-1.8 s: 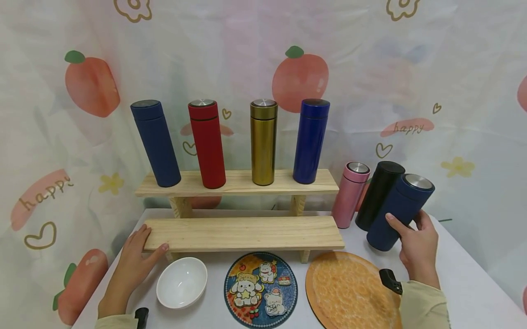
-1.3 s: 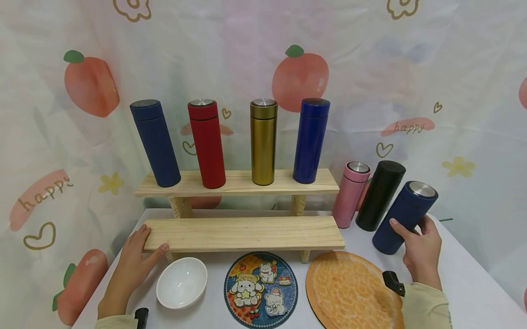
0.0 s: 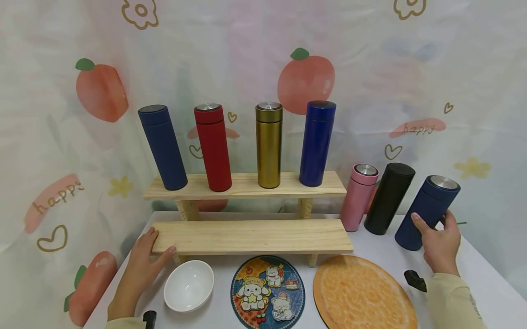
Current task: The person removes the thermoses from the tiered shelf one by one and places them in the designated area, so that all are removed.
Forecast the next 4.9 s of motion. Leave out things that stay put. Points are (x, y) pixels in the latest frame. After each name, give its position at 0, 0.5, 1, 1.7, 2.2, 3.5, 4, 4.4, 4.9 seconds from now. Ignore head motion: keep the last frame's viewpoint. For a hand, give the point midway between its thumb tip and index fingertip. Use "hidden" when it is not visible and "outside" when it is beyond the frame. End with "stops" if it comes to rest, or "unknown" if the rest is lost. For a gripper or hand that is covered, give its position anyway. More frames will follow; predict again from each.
navy thermos with silver top: (427, 213) (425, 204) stops
right hand: (437, 208) (435, 201) (436, 201) (436, 205) (456, 178) (363, 136) (330, 135) stops

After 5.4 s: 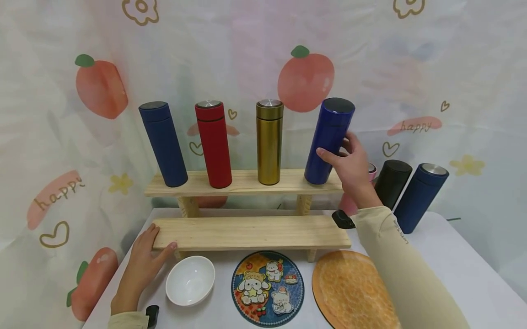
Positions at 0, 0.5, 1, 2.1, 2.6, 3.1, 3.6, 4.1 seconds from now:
glossy royal blue thermos: (329, 141) (350, 144) (369, 156) (372, 195) (371, 207) (367, 214) (371, 214) (372, 214)
right hand: (337, 138) (360, 142) (378, 154) (383, 191) (382, 202) (378, 209) (380, 211) (391, 198)

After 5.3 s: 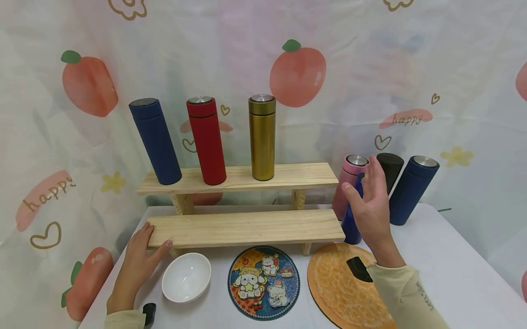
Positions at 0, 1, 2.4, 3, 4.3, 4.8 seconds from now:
gold thermos: (263, 138) (263, 138) (263, 137) (264, 138) (288, 163) (308, 181)
right hand: (368, 170) (314, 159) (272, 134) (273, 137) (295, 163) (315, 182)

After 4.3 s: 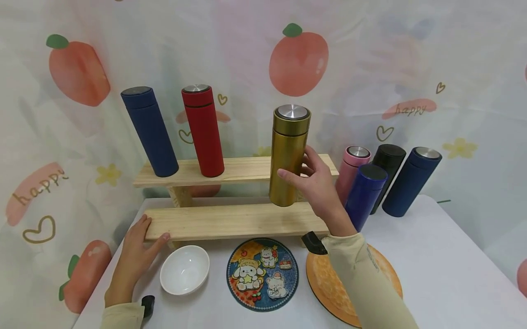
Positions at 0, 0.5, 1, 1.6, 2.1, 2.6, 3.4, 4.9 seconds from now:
gold thermos: (288, 155) (309, 175) (335, 184) (368, 178) (404, 175) (419, 180) (399, 195) (393, 196)
right hand: (296, 156) (315, 175) (339, 185) (369, 182) (405, 181) (422, 183) (407, 194) (404, 197)

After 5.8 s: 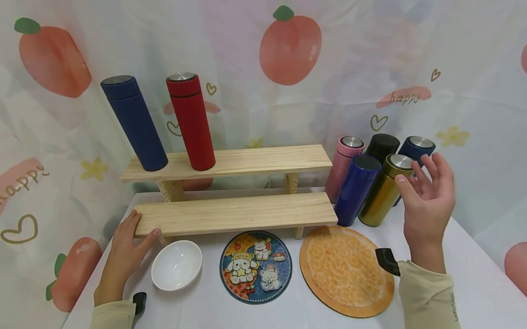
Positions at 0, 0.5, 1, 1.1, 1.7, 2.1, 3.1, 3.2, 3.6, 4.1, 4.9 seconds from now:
red thermos: (192, 122) (192, 122) (192, 122) (192, 122) (192, 122) (192, 122) (193, 122) (193, 122) (194, 123) (198, 128) (228, 140)
right hand: (423, 164) (389, 166) (330, 172) (319, 169) (265, 144) (239, 134) (205, 127) (205, 126) (204, 127) (209, 132) (237, 145)

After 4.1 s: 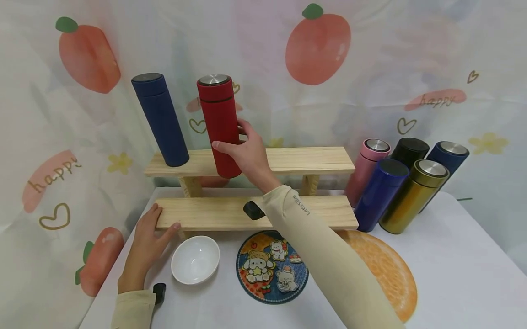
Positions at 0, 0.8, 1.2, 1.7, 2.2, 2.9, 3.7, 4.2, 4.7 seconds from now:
red thermos: (221, 126) (251, 140) (260, 152) (276, 165) (301, 175) (342, 186) (381, 189) (405, 191) (440, 190)
right hand: (233, 130) (261, 145) (270, 156) (285, 169) (310, 178) (350, 190) (387, 193) (406, 195) (439, 195)

